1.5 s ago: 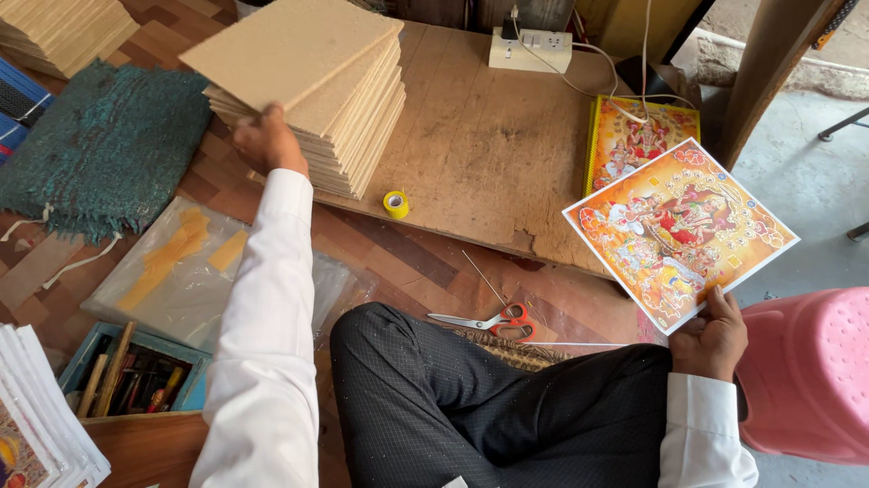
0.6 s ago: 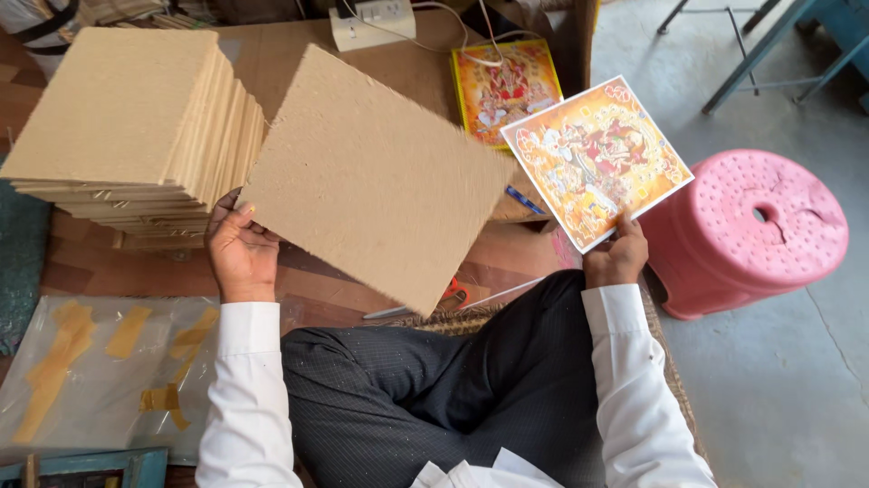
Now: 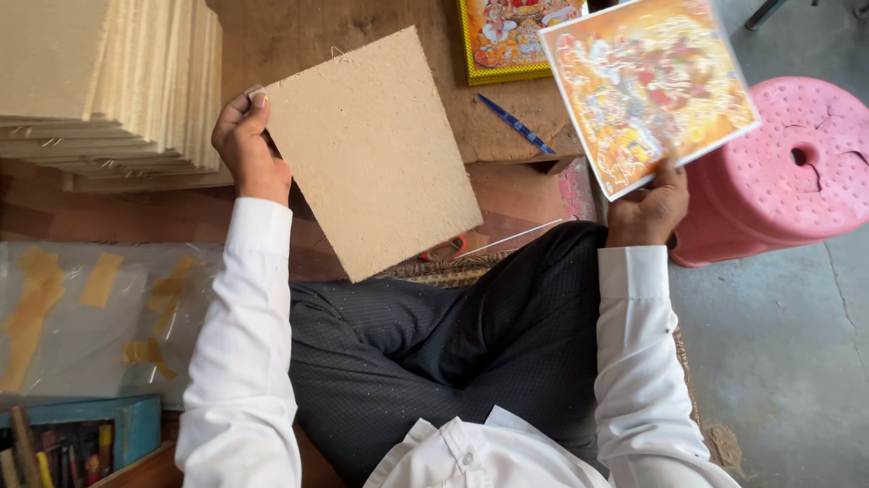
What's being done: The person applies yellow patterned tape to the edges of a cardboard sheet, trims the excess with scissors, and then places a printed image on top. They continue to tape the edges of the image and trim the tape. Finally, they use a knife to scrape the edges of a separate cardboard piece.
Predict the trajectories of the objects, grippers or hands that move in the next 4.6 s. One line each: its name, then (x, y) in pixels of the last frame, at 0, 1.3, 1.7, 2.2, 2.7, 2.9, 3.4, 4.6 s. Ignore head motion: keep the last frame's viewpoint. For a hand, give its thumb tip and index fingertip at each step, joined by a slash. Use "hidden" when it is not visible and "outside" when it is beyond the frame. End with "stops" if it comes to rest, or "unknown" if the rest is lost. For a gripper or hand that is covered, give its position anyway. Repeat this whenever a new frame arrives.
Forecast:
tan fibreboard sheet: (367, 152) (362, 140) (537, 28) outside (854, 290) outside (835, 307) (807, 295)
orange deity print with white border: (649, 92) (784, 131) stops
long flat metal file: hidden (604, 176) (667, 213) (730, 345) (821, 363) (718, 353) (840, 338) (844, 332)
left hand: (263, 94)/(259, 84) (344, 170)/(340, 157) (505, 119)/(496, 98) (808, 244)/(802, 221) (792, 295)/(783, 280) (794, 298)/(783, 286) (770, 301)/(764, 289) (739, 294)/(737, 282)
right hand: (678, 156)/(668, 137) (612, 212)/(624, 200) (664, 246)/(672, 228) (735, 356)/(727, 342) (839, 360)/(825, 345) (744, 345)/(731, 345) (827, 348)/(805, 353) (851, 338)/(825, 335)

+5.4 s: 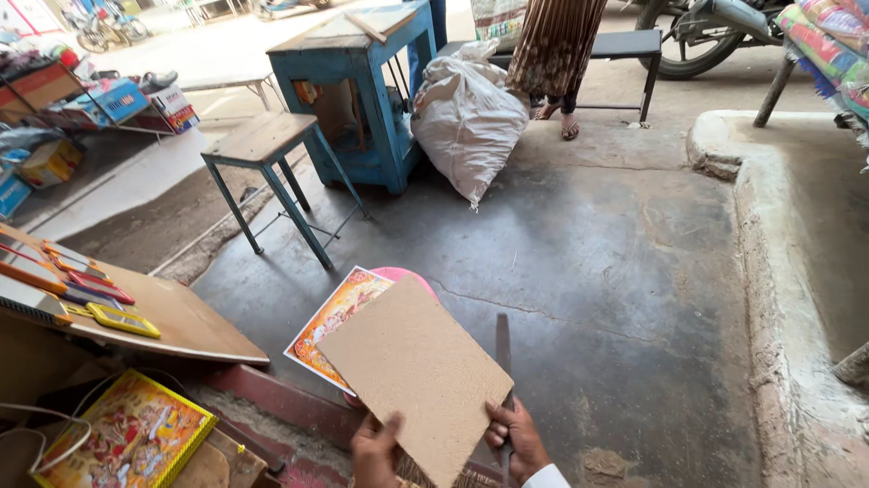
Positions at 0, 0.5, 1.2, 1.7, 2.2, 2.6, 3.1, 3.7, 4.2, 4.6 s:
tan fibreboard sheet: (414, 373) (411, 431) (410, 360) (426, 374) (392, 343) (393, 364) (373, 338) (385, 309) (405, 291) (404, 320)
long flat metal file: (505, 386) (492, 378) (485, 375) (484, 384) (482, 381) (476, 344) (488, 405) (431, 413) (426, 415) (507, 362)
left hand: (383, 409)/(387, 393) (367, 458)/(362, 438) (398, 411)/(393, 403) (411, 418)/(407, 404) (379, 400)/(373, 387) (378, 423)/(374, 413) (351, 387)/(352, 393) (380, 349)/(379, 353) (399, 345)/(402, 347) (382, 361)/(379, 355)
right hand: (490, 400)/(493, 392) (481, 395)/(482, 373) (483, 371)/(482, 353) (480, 375)/(477, 360) (483, 386)/(484, 375) (478, 353)/(475, 333) (484, 409)/(492, 390) (426, 465)/(438, 425) (430, 460)/(441, 420) (499, 369)/(509, 356)

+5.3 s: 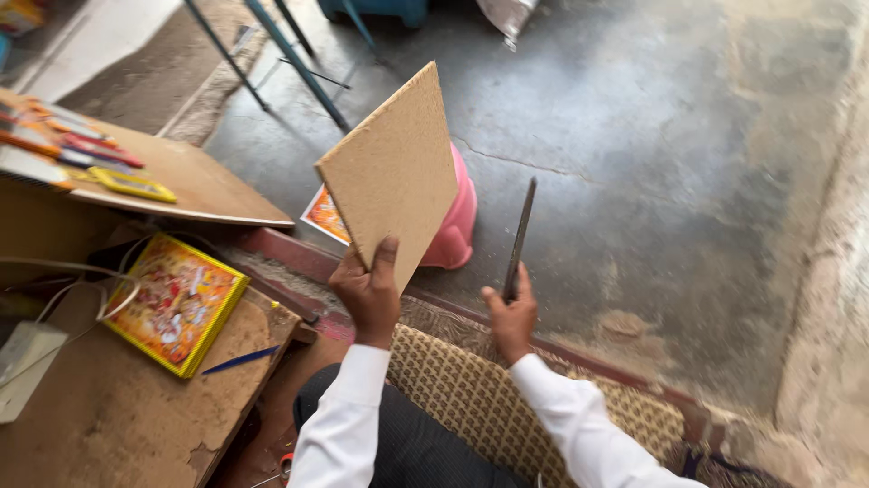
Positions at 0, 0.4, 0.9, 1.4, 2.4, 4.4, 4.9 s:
tan fibreboard sheet: (391, 176) (166, 287) (101, 395) (151, 397) (98, 475) (142, 480) (191, 465)
long flat metal file: (516, 264) (505, 277) (390, 307) (343, 337) stops
left hand: (387, 241)/(382, 237) (171, 352)/(168, 346) (63, 479)/(70, 453) outside/(93, 469) outside unknown
right hand: (486, 293)/(515, 266) (527, 317)/(525, 275) (441, 322)/(418, 292) (376, 299)/(375, 289) (260, 353)/(256, 348) (217, 373)/(221, 358) (261, 367)/(257, 371)

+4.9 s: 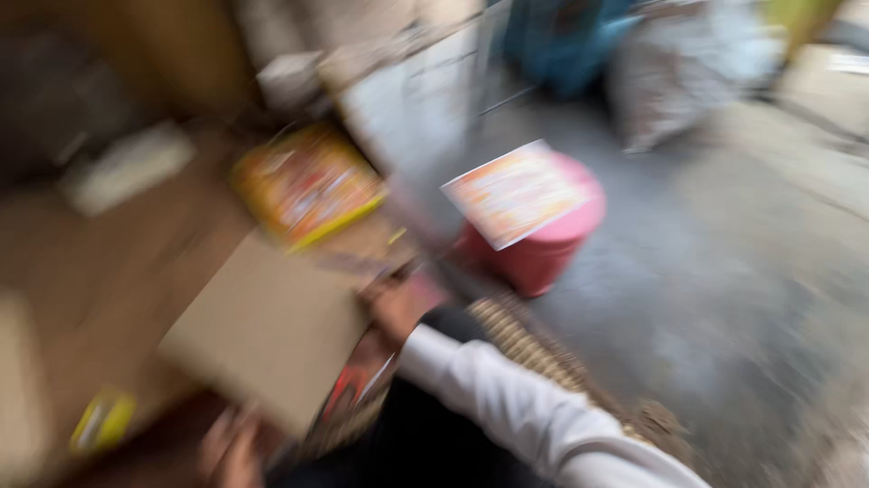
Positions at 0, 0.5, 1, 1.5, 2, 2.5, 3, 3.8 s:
tan fibreboard sheet: (265, 329) (249, 329) (237, 332) (237, 332) (237, 332) (237, 332) hidden hidden
orange deity print with white border: (516, 194) (516, 194) (516, 194) (518, 190) (267, 234) (243, 324) (237, 317) (231, 319)
left hand: (258, 399)/(229, 385) (280, 409)/(221, 410) (259, 417)/(218, 421) (226, 423)/(193, 428) (193, 418)/(190, 411) (269, 398)/(212, 388) (250, 398)/(218, 384) (251, 394)/(172, 396)
right hand: (359, 281)/(354, 282) (334, 343)/(339, 334) (406, 270)/(410, 256) (507, 226)/(507, 222) (309, 307)/(296, 303) (335, 327)/(316, 318) (326, 334)/(314, 316) (382, 344)/(383, 310)

